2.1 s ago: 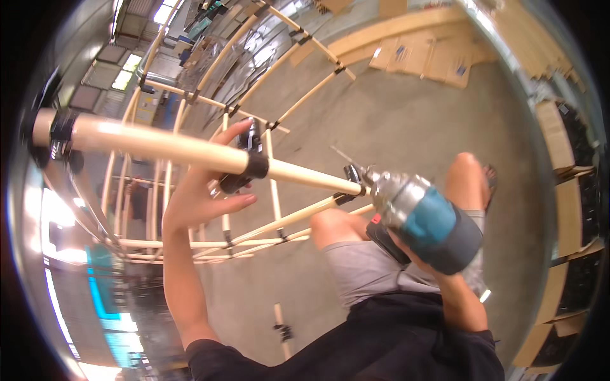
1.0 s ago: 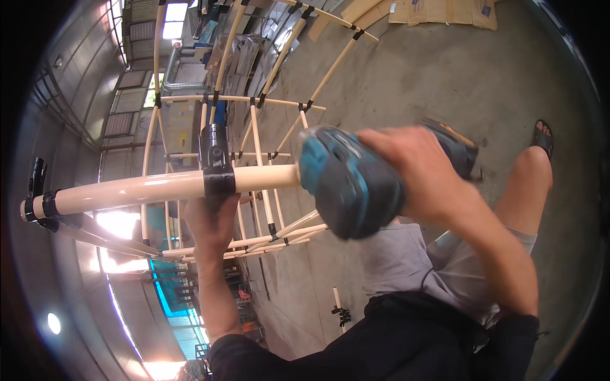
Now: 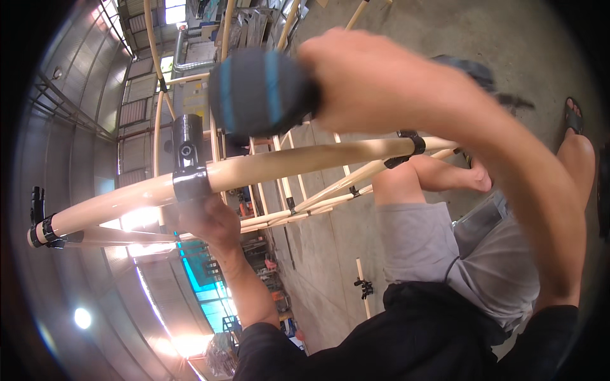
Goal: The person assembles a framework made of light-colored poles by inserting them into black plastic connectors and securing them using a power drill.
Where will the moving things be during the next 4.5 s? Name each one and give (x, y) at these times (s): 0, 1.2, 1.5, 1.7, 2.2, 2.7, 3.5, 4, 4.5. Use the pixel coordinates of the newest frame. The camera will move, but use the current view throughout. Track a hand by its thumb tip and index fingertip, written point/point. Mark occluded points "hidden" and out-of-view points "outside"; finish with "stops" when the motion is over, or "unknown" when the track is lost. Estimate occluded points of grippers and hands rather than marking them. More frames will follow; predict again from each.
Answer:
teal and black cordless power drill: (265, 92) (406, 299) (335, 290) (331, 282) (420, 288) (440, 277) (515, 221) (511, 198) (539, 258)
left hand: (201, 187)/(204, 178) (236, 187)/(220, 162) (240, 186)/(224, 150) (237, 186)/(218, 143) (255, 190)/(241, 161) (253, 173)/(249, 157) (257, 170)/(251, 145) (262, 161)/(258, 135) (277, 150)/(252, 125)
right hand: (330, 112)/(327, 96) (404, 267)/(405, 240) (343, 268)/(327, 255) (339, 258)/(323, 249) (396, 266)/(406, 263) (413, 244)/(435, 249) (479, 189)/(496, 176) (461, 183)/(482, 169) (498, 217)/(510, 205)

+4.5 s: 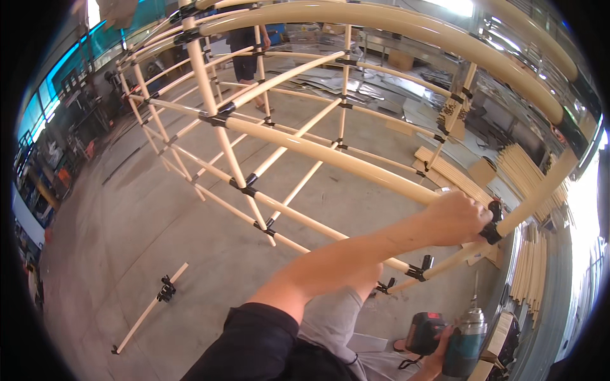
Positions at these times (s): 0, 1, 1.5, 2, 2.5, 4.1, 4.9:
teal and black cordless power drill: (459, 345) (417, 354) (409, 367) (396, 370) (413, 318) stops
left hand: (478, 242)/(478, 220) (394, 262)/(410, 248) (396, 262)/(410, 250) (405, 261)/(413, 249) (416, 259)/(411, 256) (429, 235)/(409, 236) (423, 221)/(412, 234)
right hand: (447, 325)/(450, 324) (414, 343)/(420, 342) (411, 354)/(414, 353) (397, 356)/(398, 355) (408, 312)/(411, 315) (405, 276)/(412, 265) (410, 271)/(412, 264)

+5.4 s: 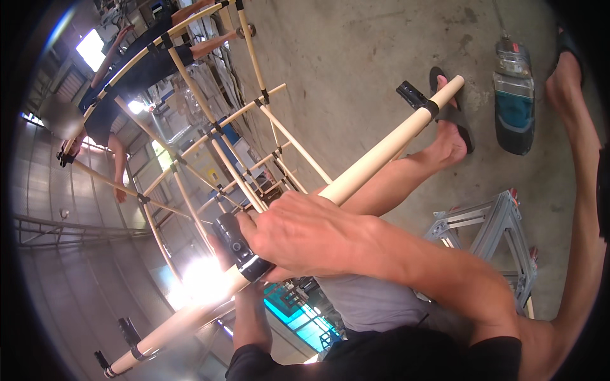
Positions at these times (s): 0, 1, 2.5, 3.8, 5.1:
left hand: (208, 242)/(238, 215) (170, 321)/(197, 323) (185, 296)/(197, 297) (153, 267)/(172, 267) (294, 272)/(266, 239)
right hand: (274, 265)/(270, 232) (287, 270)/(293, 222) (295, 242)/(291, 195) unknown

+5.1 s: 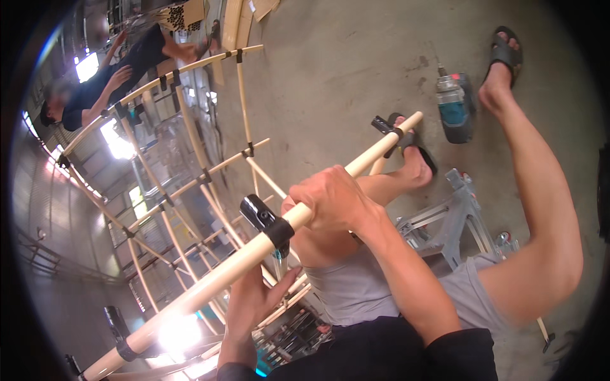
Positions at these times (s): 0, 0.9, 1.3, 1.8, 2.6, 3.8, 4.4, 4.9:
teal and black cordless power drill: (454, 108) (454, 108) (430, 106) (479, 155) (385, 262) (383, 239) (376, 260) (489, 177)
left hand: (297, 273)/(270, 244) (275, 265)/(256, 239) (295, 226)/(272, 203) (301, 227)/(282, 198) (297, 220)/(282, 189) (294, 220)/(277, 192) (293, 219)/(273, 190) (316, 255)/(304, 254)
right hand: (300, 208)/(304, 204) (489, 145)/(491, 98) (429, 118)/(443, 92) (466, 156)/(473, 149) (361, 245)/(368, 244) (367, 230)/(371, 219) (372, 246)/(375, 238) (465, 156)/(476, 146)

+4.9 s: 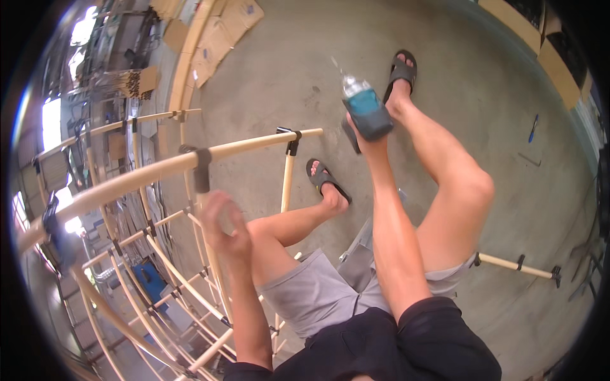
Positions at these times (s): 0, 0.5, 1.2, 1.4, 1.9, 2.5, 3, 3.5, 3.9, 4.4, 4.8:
teal and black cordless power drill: (365, 111) (339, 103) (345, 98) (345, 98) (345, 98) (345, 98) (345, 98) (345, 98) (345, 98) (342, 101) (342, 130)
left hand: (236, 204)/(223, 192) (296, 160)/(290, 155) (297, 138)/(276, 157) (294, 129)/(276, 155) (286, 135)/(277, 153) (295, 135)/(284, 151) (288, 146)/(271, 160) (287, 177)/(279, 166) (298, 156)/(294, 150) (300, 156)/(296, 146) (304, 151)/(301, 143)
right hand: (347, 116)/(353, 106) (334, 106)/(341, 90) (283, 162)/(285, 157) (273, 155)/(274, 154) (271, 162)/(274, 162) (274, 161)/(275, 160) (278, 155)/(279, 157) (286, 166)/(289, 158) (336, 172)/(342, 169) (351, 111)/(356, 101) (352, 134)/(356, 132)

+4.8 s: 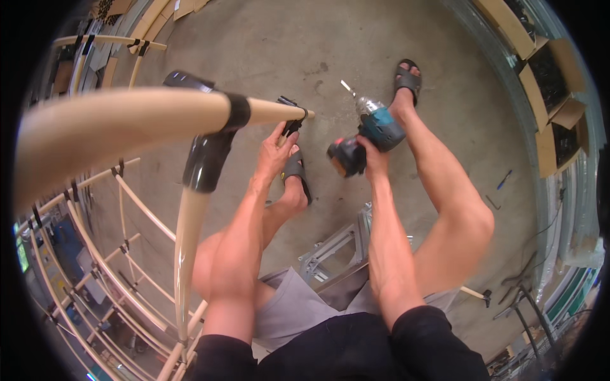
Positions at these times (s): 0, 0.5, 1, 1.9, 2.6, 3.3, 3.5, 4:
teal and black cordless power drill: (372, 131) (336, 178) (336, 178) (333, 179) stops
right hand: (359, 134)/(362, 132) (329, 164)/(333, 167) (332, 162)/(336, 166) (330, 160)/(329, 164) (326, 161)/(327, 163) (329, 164)/(333, 165) stops

